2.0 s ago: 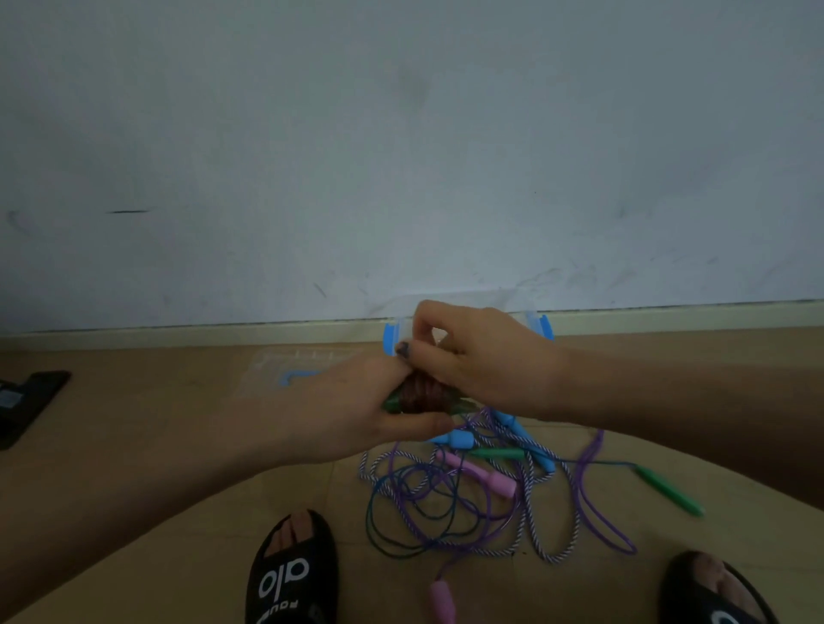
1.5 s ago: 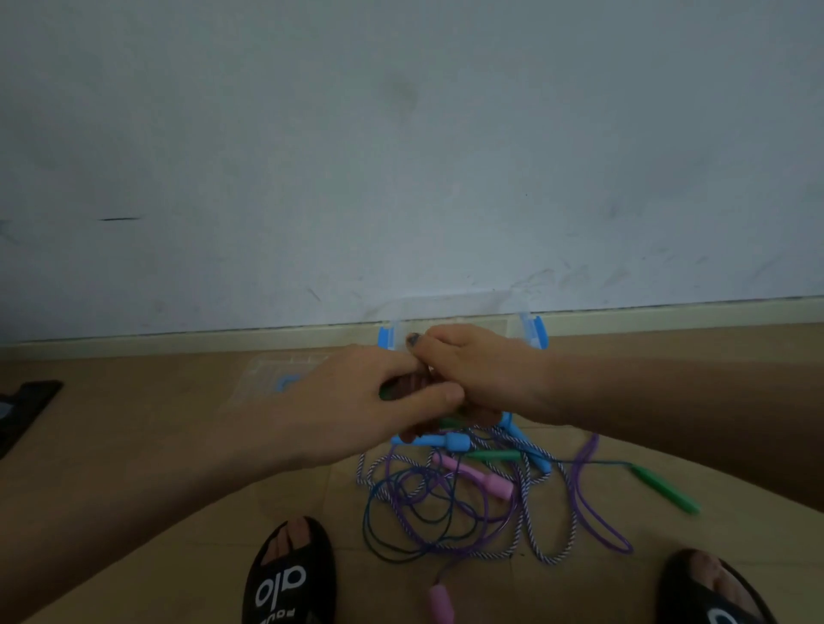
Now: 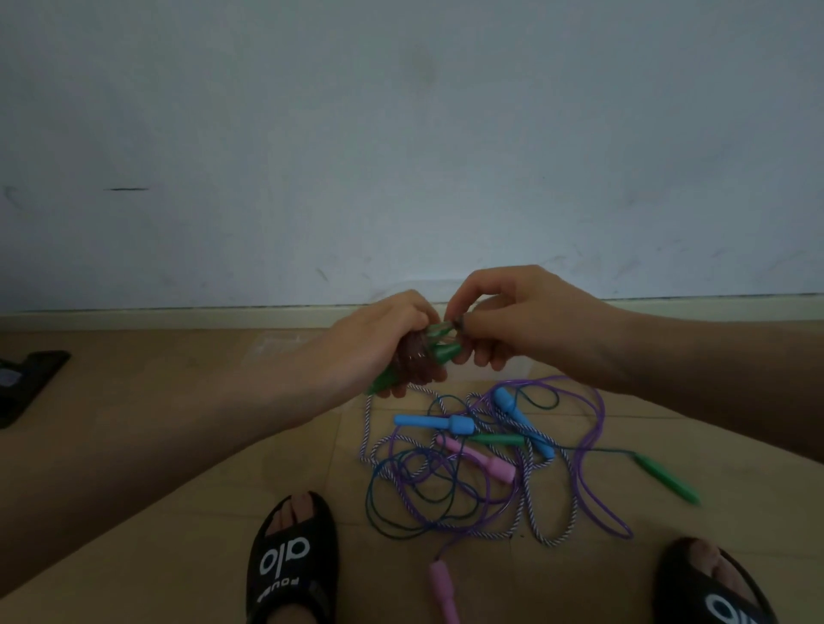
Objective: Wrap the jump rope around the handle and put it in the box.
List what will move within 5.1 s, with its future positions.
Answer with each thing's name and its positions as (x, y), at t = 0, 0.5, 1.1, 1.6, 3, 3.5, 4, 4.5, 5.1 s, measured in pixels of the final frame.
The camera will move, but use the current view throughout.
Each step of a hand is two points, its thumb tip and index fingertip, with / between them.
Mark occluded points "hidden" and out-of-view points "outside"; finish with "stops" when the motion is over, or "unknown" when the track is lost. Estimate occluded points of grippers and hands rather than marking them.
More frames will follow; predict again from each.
red-brown jump rope with green handles: (417, 354) (424, 354) (419, 352) (426, 348) (422, 354) (427, 351) (424, 362) (445, 361) (429, 359)
left hand: (419, 317)/(442, 335) (433, 298)/(455, 320) (425, 299)/(434, 330) (432, 296)/(435, 327) (443, 300)/(446, 345) (443, 304)/(448, 338) (444, 312)/(451, 345) (454, 308)/(457, 341) (435, 317)/(443, 338)
right hand: (467, 325)/(450, 326) (471, 315)/(459, 313) (454, 328)/(450, 327) (464, 324)/(457, 319) (461, 318)/(458, 327) (457, 319)/(460, 309) (451, 328)/(451, 333) (467, 341)/(463, 333) (452, 324)/(455, 310)

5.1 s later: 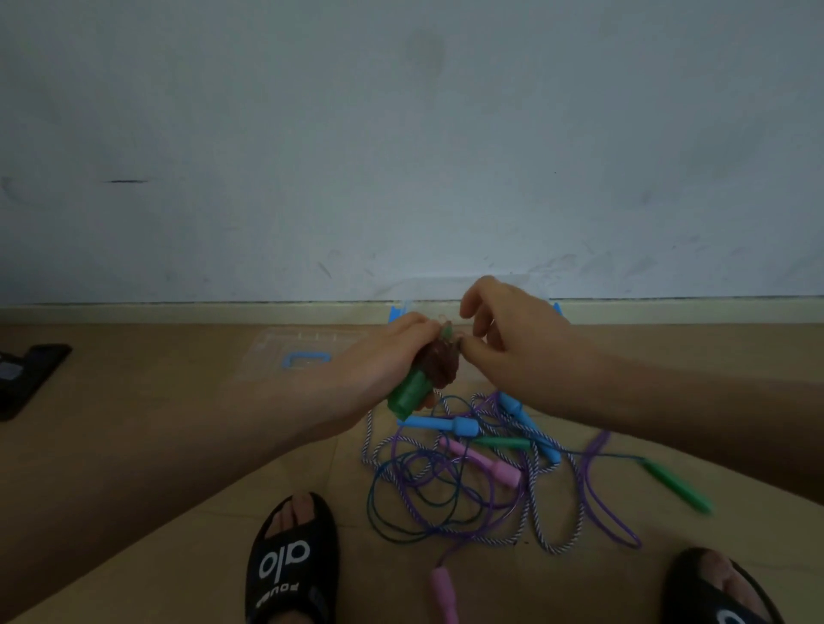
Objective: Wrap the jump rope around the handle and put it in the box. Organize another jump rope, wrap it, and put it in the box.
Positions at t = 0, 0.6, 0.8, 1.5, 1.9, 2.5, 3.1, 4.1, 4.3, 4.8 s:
red-brown jump rope with green handles: (433, 365) (468, 283) (479, 283) (469, 340) (478, 340) stops
teal jump rope with green handles: (445, 482) (445, 482) (445, 482) (445, 482) (445, 482) (445, 482) (472, 404) (442, 342) (456, 326) (470, 325)
left hand: (440, 322)/(448, 344) (447, 249)/(447, 264) (452, 261)/(443, 274) (452, 340)/(447, 344) (457, 332)/(448, 330) (451, 412)/(443, 402) (476, 397)/(481, 365) (414, 288)/(402, 334) (418, 247)/(420, 326) (459, 265)/(458, 333)
right hand: (458, 330)/(461, 315) (460, 296)/(468, 299) (474, 295)/(485, 293) (463, 343)/(465, 343) (474, 331)/(483, 333) (513, 425)/(498, 413) (487, 394)/(494, 400) (522, 379)/(512, 357) (517, 418)/(498, 335) (447, 353)/(446, 373)

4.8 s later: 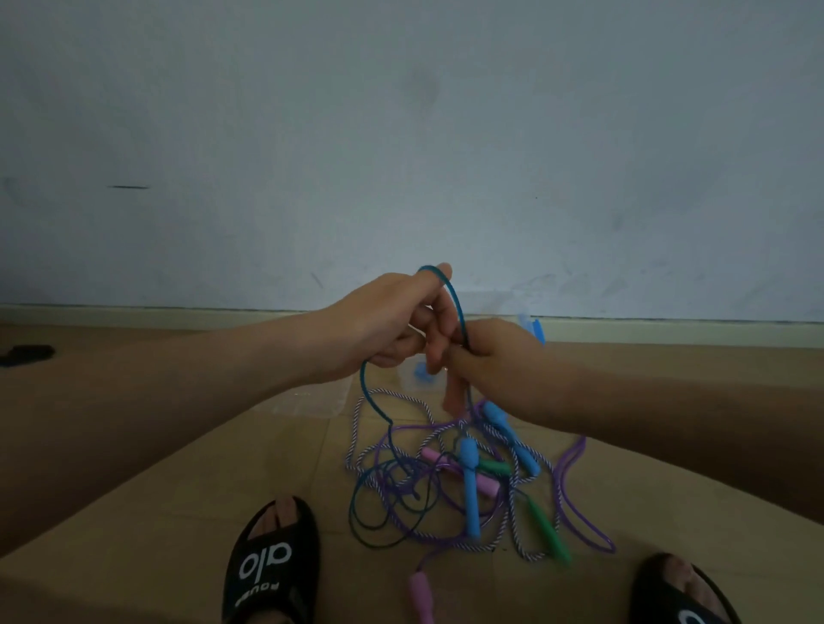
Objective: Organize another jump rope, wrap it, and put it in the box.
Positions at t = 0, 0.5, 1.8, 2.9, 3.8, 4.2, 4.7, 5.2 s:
teal jump rope with green handles: (455, 328) (418, 369) (438, 378) (423, 362) (408, 349) (427, 356) (412, 373) (425, 371)
left hand: (445, 271)/(443, 331) (385, 281)/(396, 326) (382, 450)/(410, 346) (407, 362)/(399, 380) (348, 350)/(328, 375) (437, 358)/(417, 377) (386, 374)/(365, 398) (336, 411)/(347, 367)
right hand: (432, 350)/(431, 369) (457, 388)/(462, 389) (433, 374)/(447, 387) (439, 376)/(440, 365) (471, 340)/(495, 373) (425, 331)/(445, 369) (438, 379)/(470, 401) (466, 361)/(476, 389)

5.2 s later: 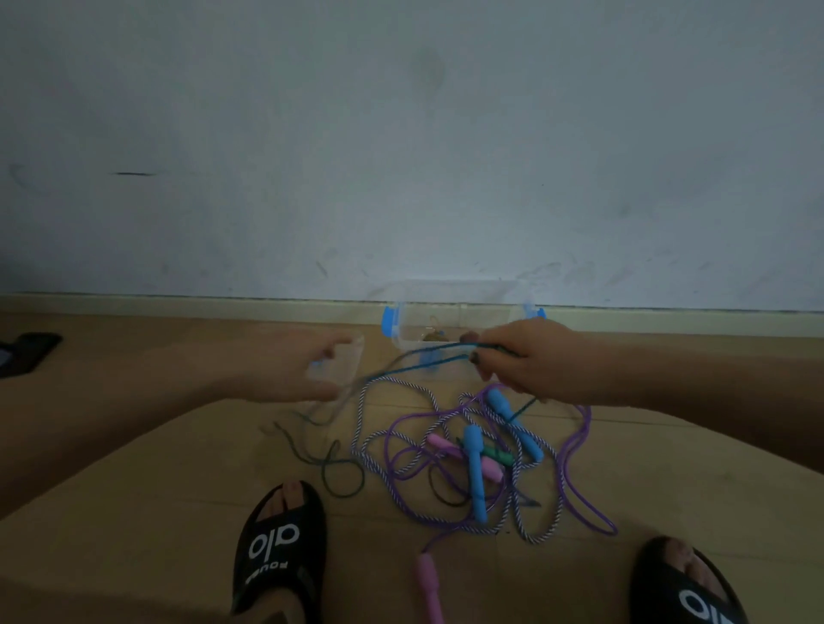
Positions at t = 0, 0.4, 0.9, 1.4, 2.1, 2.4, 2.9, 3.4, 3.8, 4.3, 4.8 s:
teal jump rope with green handles: (431, 356) (433, 348) (434, 358) (434, 358) (427, 368) (436, 348) (443, 360) (445, 344) (489, 377) (456, 370) (437, 351)
left hand: (344, 394)/(355, 352) (406, 359)/(393, 373) (437, 375)/(455, 369) (410, 361)/(402, 380) (449, 357)/(453, 370) (422, 361)/(404, 371) (441, 393)/(451, 354) (389, 336)/(375, 351) (440, 360)/(408, 376) (473, 391)/(482, 378) (431, 375)/(429, 363)
right hand: (474, 346)/(484, 373) (461, 343)/(472, 371) (439, 332)/(452, 364) (459, 340)/(465, 371) (437, 325)/(455, 357) (454, 328)/(465, 356) (456, 325)/(462, 355) (467, 337)/(472, 371) (449, 330)/(435, 311) (456, 324)/(440, 308) (453, 316)/(446, 331)

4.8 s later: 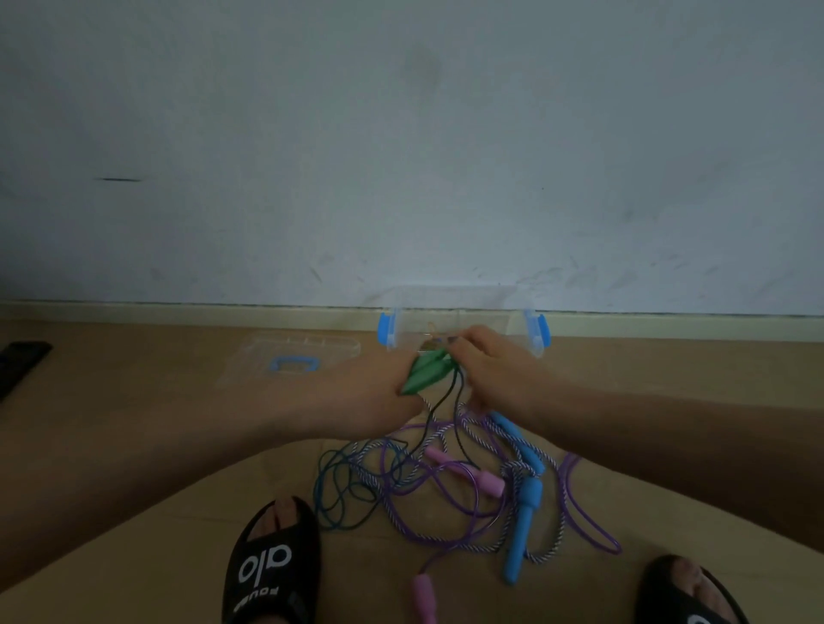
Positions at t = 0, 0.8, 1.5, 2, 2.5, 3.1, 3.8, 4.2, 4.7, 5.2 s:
teal jump rope with green handles: (431, 371) (436, 367) (436, 366) (392, 315) (400, 380) (435, 389) (400, 344) (402, 356) (422, 366) (438, 322)
left hand: (426, 396)/(423, 385) (445, 371)/(414, 377) (439, 369)/(415, 369) (388, 337)/(373, 350) (429, 385)/(394, 380) (462, 402)/(431, 384) (416, 346)/(368, 366) (420, 369)/(372, 356) (397, 349)/(391, 339) (424, 333)/(408, 349)
right hand: (448, 333)/(442, 347) (450, 317)/(475, 366) (447, 302)/(467, 377) (459, 340)/(457, 367) (410, 371)/(434, 386) (424, 362)/(436, 361) (424, 351)/(443, 387) (420, 362)/(444, 392) (398, 326)/(457, 342) (438, 335)/(459, 367)

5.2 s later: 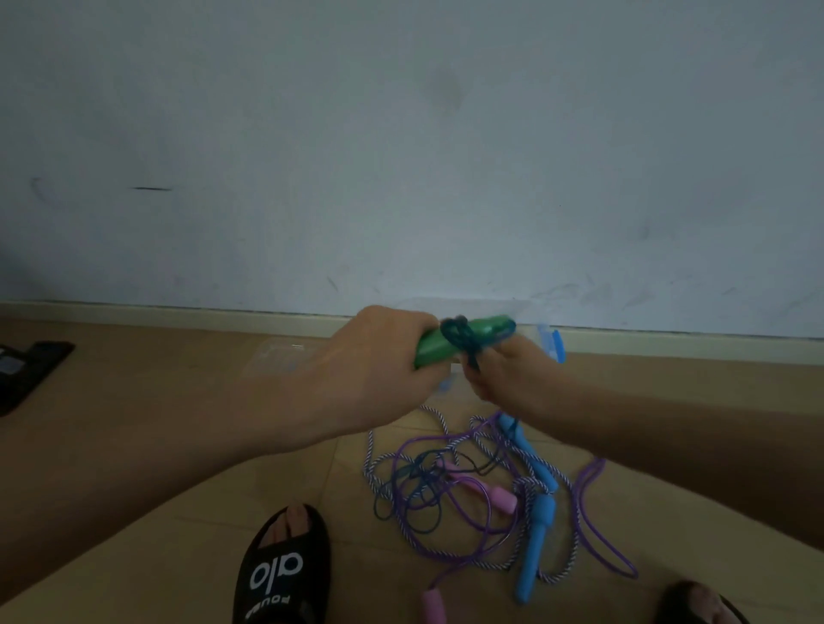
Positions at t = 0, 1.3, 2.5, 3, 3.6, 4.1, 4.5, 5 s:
teal jump rope with green handles: (461, 336) (454, 358) (447, 345) (430, 391) (451, 334) (434, 399) (446, 390) (409, 381)
left hand: (448, 346)/(432, 361) (439, 366)/(424, 377) (425, 363)/(412, 366) (392, 385)/(386, 393) (436, 355)/(427, 358) (392, 400)/(395, 400) (436, 398)/(440, 394) (398, 401)/(391, 405)
right hand: (459, 348)/(480, 380) (454, 378)/(474, 414) (449, 376)/(479, 417) (390, 332)/(451, 356) (448, 374)/(473, 421) (407, 348)/(478, 362) (447, 380)/(463, 395) (398, 384)/(464, 407)

